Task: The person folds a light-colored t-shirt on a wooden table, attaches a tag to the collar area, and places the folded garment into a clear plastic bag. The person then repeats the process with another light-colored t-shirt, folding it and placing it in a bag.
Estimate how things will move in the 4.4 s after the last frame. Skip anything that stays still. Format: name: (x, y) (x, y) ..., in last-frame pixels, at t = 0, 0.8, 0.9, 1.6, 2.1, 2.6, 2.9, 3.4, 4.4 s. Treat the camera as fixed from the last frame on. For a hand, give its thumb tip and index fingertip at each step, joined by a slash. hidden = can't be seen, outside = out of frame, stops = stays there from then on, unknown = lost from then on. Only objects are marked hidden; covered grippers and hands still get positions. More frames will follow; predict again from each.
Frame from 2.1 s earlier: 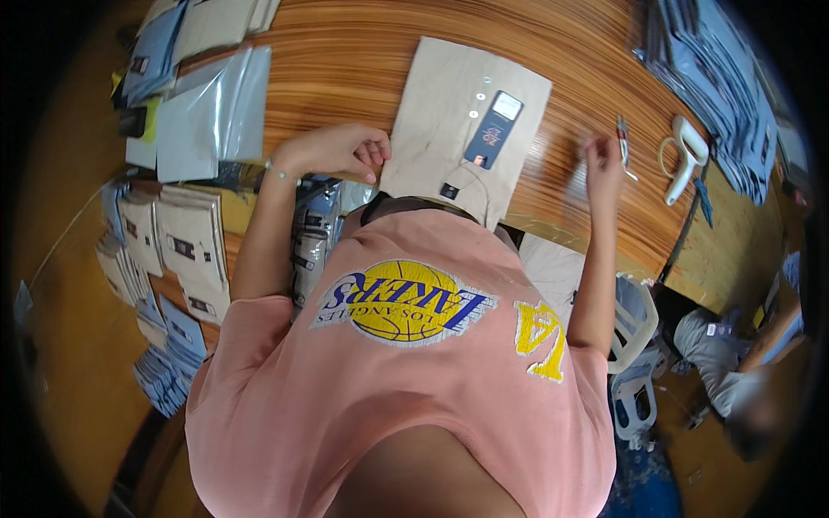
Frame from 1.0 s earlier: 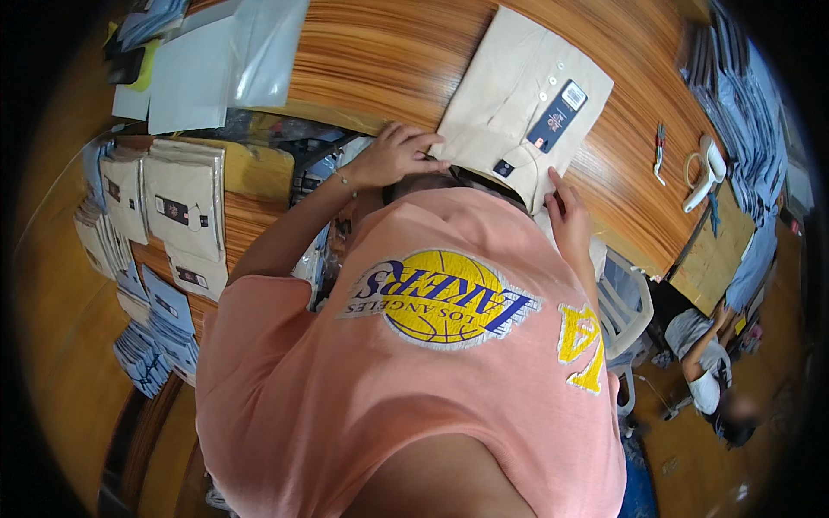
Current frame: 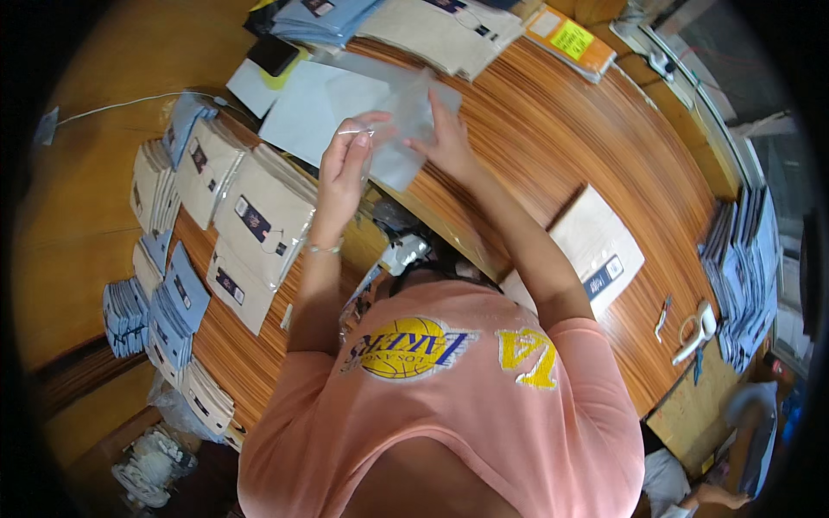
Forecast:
clear plastic bag: (399, 127) (629, 225) (628, 224) (639, 211) (626, 182) (625, 190) (616, 202) (570, 239) (556, 253)
left hand: (370, 133)/(382, 134) (603, 191)/(613, 206) (602, 192)/(609, 202) (606, 168)/(606, 165) (586, 179)/(584, 167) (578, 190)/(579, 182) (559, 205)/(564, 195) (502, 268)/(508, 257) (487, 280)/(482, 277)
right hand: (409, 135)/(417, 97) (661, 230)/(652, 232) (659, 232)/(650, 232) (665, 239)/(659, 235) (631, 232)/(628, 232) (629, 248)/(631, 251) (620, 271)/(619, 265) (565, 327)/(564, 323) (554, 332)/(553, 336)

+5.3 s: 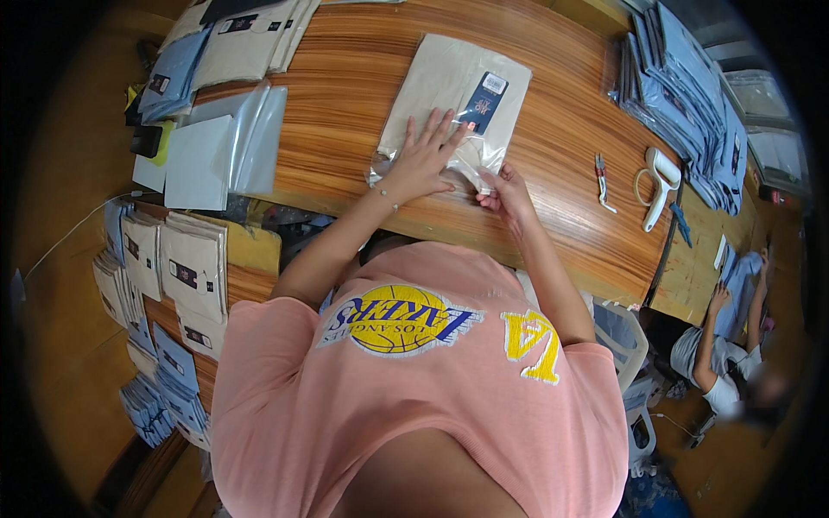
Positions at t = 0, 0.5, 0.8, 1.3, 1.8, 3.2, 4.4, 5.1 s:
folded beige shirt with navy tag: (457, 109) (468, 93) (460, 91) (449, 88) (469, 79) (466, 95) (457, 100) (459, 95)
clear plastic bag: (455, 114) (465, 99) (455, 117) (452, 111) (470, 85) (460, 115) (447, 124) (446, 116)
left hand: (447, 173)/(462, 126) (449, 124)/(456, 123) (436, 215)/(448, 213) (452, 170)/(458, 152) (480, 157)/(475, 146) (381, 157)/(388, 157) (375, 148)/(381, 142) (380, 153)/(380, 144)
right hand: (480, 169)/(485, 163) (492, 135)/(493, 129) (497, 141)/(504, 122) (459, 148)/(458, 129) (477, 127)/(466, 94) (382, 181)/(385, 175) (491, 197)/(489, 185) (480, 198)/(484, 190)

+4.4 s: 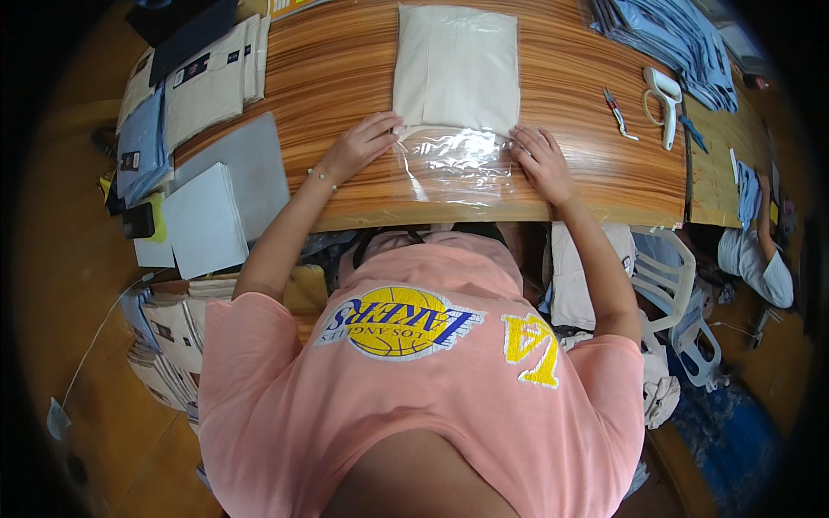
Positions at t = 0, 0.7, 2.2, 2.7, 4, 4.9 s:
folded beige shirt with navy tag: (456, 71) (455, 66) (457, 66) (456, 68) (464, 87) (467, 98)
clear plastic bag: (456, 98) (453, 90) (458, 69) (456, 68) (464, 90) (467, 98)
left hand: (389, 144)/(394, 136) (395, 149)/(392, 139) (400, 84)/(390, 74) (404, 91)/(404, 69) (418, 1)/outside (467, 41)/(468, 28)
right hand: (522, 159)/(517, 148) (512, 163)/(513, 154) (514, 93)/(521, 101) (509, 100)/(513, 86) (528, 26)/(536, 15) (470, 42)/(479, 28)

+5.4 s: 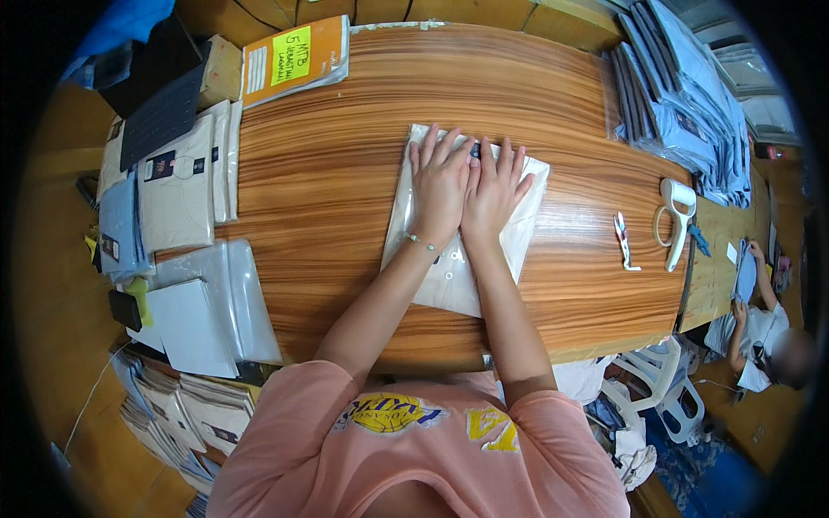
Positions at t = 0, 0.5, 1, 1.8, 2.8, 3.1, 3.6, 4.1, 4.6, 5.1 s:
folded beige shirt with navy tag: (464, 218) (464, 218) (464, 218) (464, 218) (460, 268) (462, 282) (414, 279) (178, 220) (196, 163) (179, 188)
clear plastic bag: (464, 218) (464, 218) (464, 218) (464, 218) (460, 268) (462, 282) (414, 279) (178, 220) (196, 163) (179, 188)
left hand: (471, 161)/(471, 141) (465, 157)/(457, 119) (476, 204)/(465, 154) (469, 227)/(448, 184) (419, 234)/(386, 192) (401, 240)/(392, 222) (370, 312)/(382, 289) (156, 266)/(148, 259) (176, 188)/(171, 213) (246, 211)/(199, 211)
right hand: (474, 160)/(485, 138) (502, 152)/(524, 123) (479, 187)/(498, 154) (468, 211)/(481, 173) (491, 209)/(496, 171) (516, 216)/(501, 189) (483, 263)/(477, 235) (517, 239)/(529, 211) (514, 246)/(522, 221) (491, 249)/(505, 224)

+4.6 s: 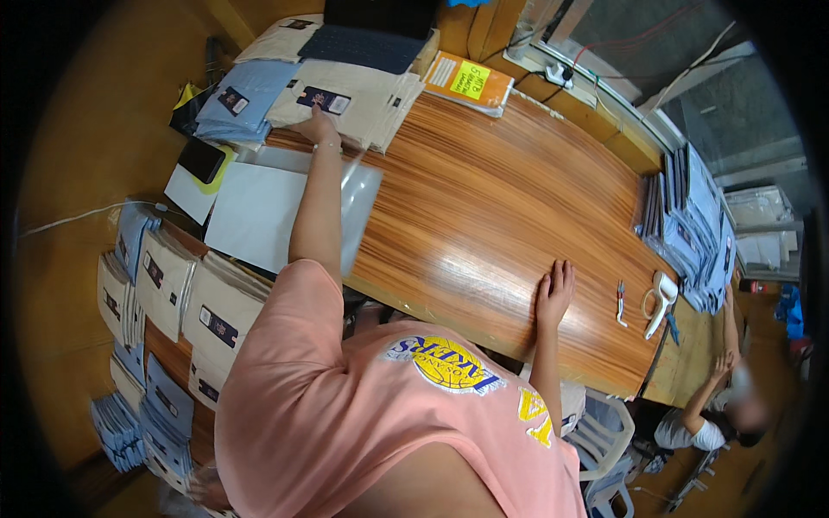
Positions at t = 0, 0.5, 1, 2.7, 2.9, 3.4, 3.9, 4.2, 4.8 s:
folded beige shirt with navy tag: (334, 101) (353, 104) (337, 99) stops
clear plastic bag: (334, 101) (353, 104) (337, 99) stops
beige t-shirt: (567, 404) (567, 404) (567, 404) (504, 423) (496, 422) (630, 428) (720, 324) (535, 191) (523, 196)
left hand: (320, 105)/(295, 120) (413, 151)/(376, 126) (575, 399)/(589, 385) (497, 389)/(499, 383) (508, 394)/(509, 391) (686, 387)/(695, 391) (682, 39)/(695, 52) (416, 65)/(401, 50) (407, 272)/(400, 249)
right hand: (549, 277)/(560, 262) (533, 273)/(548, 260) (533, 338)/(537, 325) (473, 468)/(473, 465) (480, 471)/(481, 469) outside/(645, 512) (744, 481)/(765, 447) (512, 345)/(503, 315) (620, 290)/(638, 285)

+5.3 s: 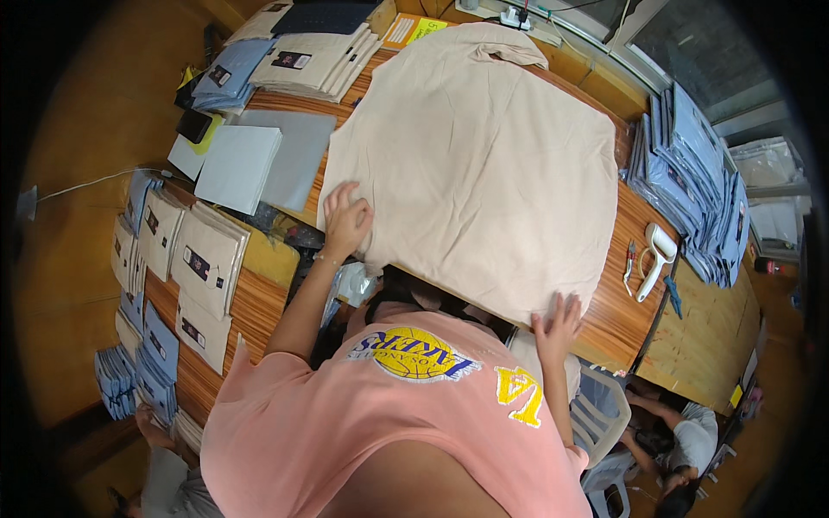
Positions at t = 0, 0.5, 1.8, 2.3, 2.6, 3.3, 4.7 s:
beige t-shirt: (477, 175) (468, 185) (454, 179) (454, 179) (454, 179) (454, 179) (473, 198)
white and tan cardboard sheet: (238, 167) (238, 167) (236, 168) (406, 156) (467, 197) (410, 146) (407, 153)
left hand: (370, 214)/(368, 195) (372, 121)/(367, 106) (267, 188)/(256, 179) (334, 156)/(338, 144) (368, 164)/(362, 138) (376, 185)/(374, 154) (374, 252)/(389, 256)
right hand: (543, 315)/(561, 293) (578, 251)/(593, 236) (552, 216)/(565, 200) (479, 170)/(483, 165) (516, 218)/(531, 198) (455, 166)/(473, 150) (547, 355)/(562, 342)

